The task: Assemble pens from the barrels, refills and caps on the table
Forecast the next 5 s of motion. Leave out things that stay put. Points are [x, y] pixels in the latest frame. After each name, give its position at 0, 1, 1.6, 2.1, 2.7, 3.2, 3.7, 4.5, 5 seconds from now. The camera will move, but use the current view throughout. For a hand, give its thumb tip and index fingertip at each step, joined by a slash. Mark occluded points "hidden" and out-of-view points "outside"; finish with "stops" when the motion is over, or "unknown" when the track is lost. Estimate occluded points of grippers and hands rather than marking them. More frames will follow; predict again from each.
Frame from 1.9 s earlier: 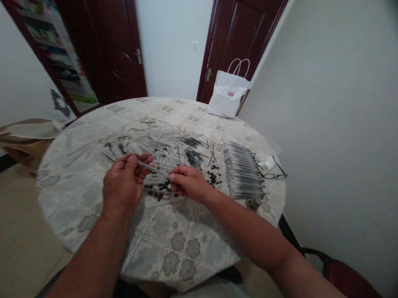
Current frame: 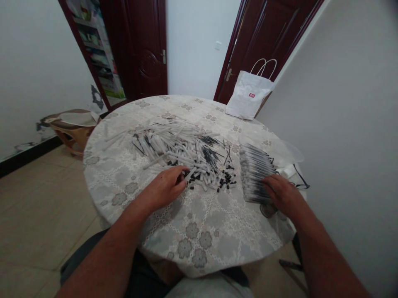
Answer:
translucent pen barrel: [188, 175] [162, 156] [172, 159] [174, 160] [179, 165] [157, 157] [156, 155] [172, 159] [172, 159]
black ink refill: hidden [217, 155] [209, 153] [205, 157] [198, 163] hidden hidden hidden hidden
left hand: [186, 182]/[192, 173] [173, 156]/[176, 156] [171, 154]/[177, 157] [176, 158]/[182, 160] [183, 162]/[188, 163] [156, 152]/[163, 155] [160, 150]/[164, 153] [177, 157]/[177, 157] [177, 157]/[178, 157]
right hand: [266, 185]/[260, 184] [224, 169]/[220, 161] [200, 157]/[199, 156] [198, 160]/[198, 158] [224, 150]/[212, 152] [197, 170]/[195, 170] [193, 189]/[193, 190] [196, 164]/[197, 161] [196, 165]/[197, 162]

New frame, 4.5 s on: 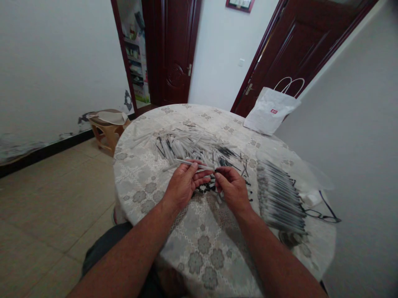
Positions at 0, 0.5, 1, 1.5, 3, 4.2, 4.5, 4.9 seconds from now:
translucent pen barrel: [194, 165] [194, 165] [196, 165] [197, 166] [201, 170] [225, 156] [225, 158] [204, 165]
left hand: [200, 164]/[199, 164] [200, 164]/[200, 164] [203, 165]/[203, 165] [204, 166]/[203, 166] [206, 169]/[206, 169] [219, 203]/[221, 204] [219, 202]/[221, 201] [186, 155]/[187, 153]
right hand: [216, 174]/[217, 171] [216, 175]/[216, 172] [215, 175]/[216, 173] [216, 174]/[216, 173] [222, 174]/[218, 186] [239, 166]/[236, 165] [239, 168]/[237, 166] [226, 173]/[226, 170]

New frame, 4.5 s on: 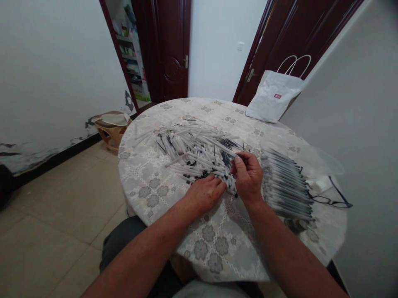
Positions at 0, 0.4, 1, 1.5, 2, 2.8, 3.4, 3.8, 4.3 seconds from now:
translucent pen barrel: [224, 149] [203, 158] [200, 159] [201, 159] [205, 160] [204, 162] [205, 163] [197, 163] [200, 164]
translucent pen cap: hidden [178, 150] [180, 152] [180, 152] [186, 153] [185, 155] [186, 157] [184, 154] [188, 155]
left hand: [221, 193]/[223, 192] [183, 149]/[184, 147] [182, 148]/[182, 151] [181, 146]/[180, 150] [189, 153]/[191, 150] [188, 153]/[192, 148] [189, 154]/[190, 154] [183, 149]/[184, 144] [185, 150]/[185, 149]
right hand: [238, 158]/[236, 156] [225, 164]/[225, 161] [219, 169]/[220, 165] [221, 169]/[222, 165] [223, 167]/[225, 163] [221, 170]/[221, 168] [222, 170]/[222, 168] [210, 176]/[205, 169] [210, 175]/[205, 172]

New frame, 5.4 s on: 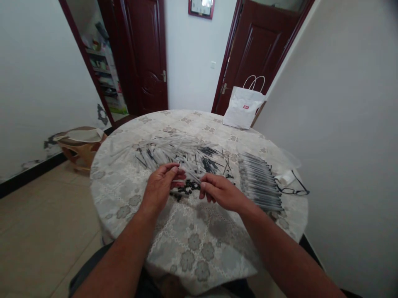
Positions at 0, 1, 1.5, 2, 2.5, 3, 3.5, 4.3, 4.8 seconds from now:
translucent pen barrel: [191, 176] [258, 186] hidden hidden hidden hidden hidden hidden hidden
translucent pen barrel: hidden hidden [175, 180] [176, 180] [173, 175] [166, 169] stops
black ink refill: hidden hidden hidden hidden hidden hidden [212, 167] [188, 171] [188, 172]
left hand: [178, 167]/[179, 165] [167, 165]/[166, 164] [161, 164]/[161, 164] [161, 166]/[162, 166] [172, 165]/[173, 168] [168, 164]/[167, 168] stops
right hand: [202, 185]/[199, 190] [267, 189]/[264, 187] [189, 199]/[191, 198] [191, 188]/[193, 189] [210, 170]/[208, 166] [213, 176]/[215, 175] [216, 172]/[217, 175] [203, 176]/[203, 179] [204, 176]/[204, 179]

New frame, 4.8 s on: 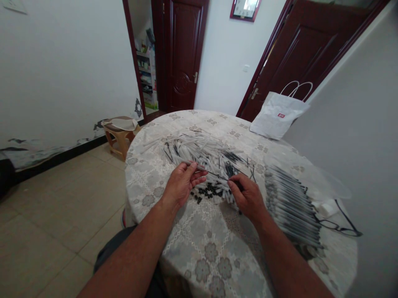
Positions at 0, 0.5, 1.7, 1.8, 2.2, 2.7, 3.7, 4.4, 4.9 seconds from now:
translucent pen barrel: [192, 166] [201, 170] [190, 165] [193, 167] [203, 173] [203, 173] [208, 175] stops
small black pen end cap: hidden hidden [210, 190] [215, 185] [223, 180] [222, 180] [227, 183] stops
left hand: [198, 163]/[196, 166] [206, 168]/[204, 170] [199, 164]/[198, 167] [201, 167]/[200, 168] [212, 176]/[212, 174] [213, 177]/[213, 174] [217, 180]/[216, 178] stops
right hand: [231, 183]/[229, 185] [228, 187]/[220, 181] [211, 193]/[210, 194] [216, 189]/[213, 185] [225, 183]/[222, 179] [223, 183]/[224, 180] [228, 182]/[225, 195] [229, 184]/[225, 188] [227, 186]/[224, 188]

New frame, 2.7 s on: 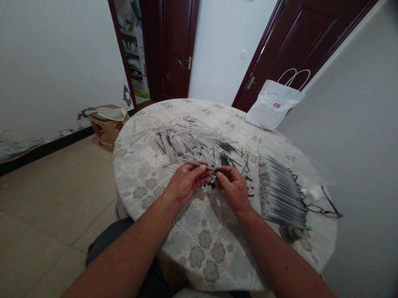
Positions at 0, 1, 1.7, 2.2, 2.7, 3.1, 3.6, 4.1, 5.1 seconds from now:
translucent pen barrel: [197, 164] [201, 166] [201, 167] [200, 167] [201, 167] [200, 168] [210, 159] [214, 159] [203, 163]
left hand: [207, 167]/[207, 165] [211, 171]/[210, 168] [211, 171]/[210, 169] [211, 171]/[211, 170] [212, 171]/[211, 171] [211, 174]/[214, 174] [186, 177]/[191, 175] [209, 191]/[212, 191] [185, 151]/[183, 149]
right hand: [217, 173]/[218, 171] [223, 172]/[219, 185] [223, 174]/[219, 179] [221, 177]/[218, 178] [221, 177]/[218, 181] [216, 179]/[213, 176] [225, 172]/[224, 169] [227, 171]/[226, 168] [220, 177]/[218, 175]

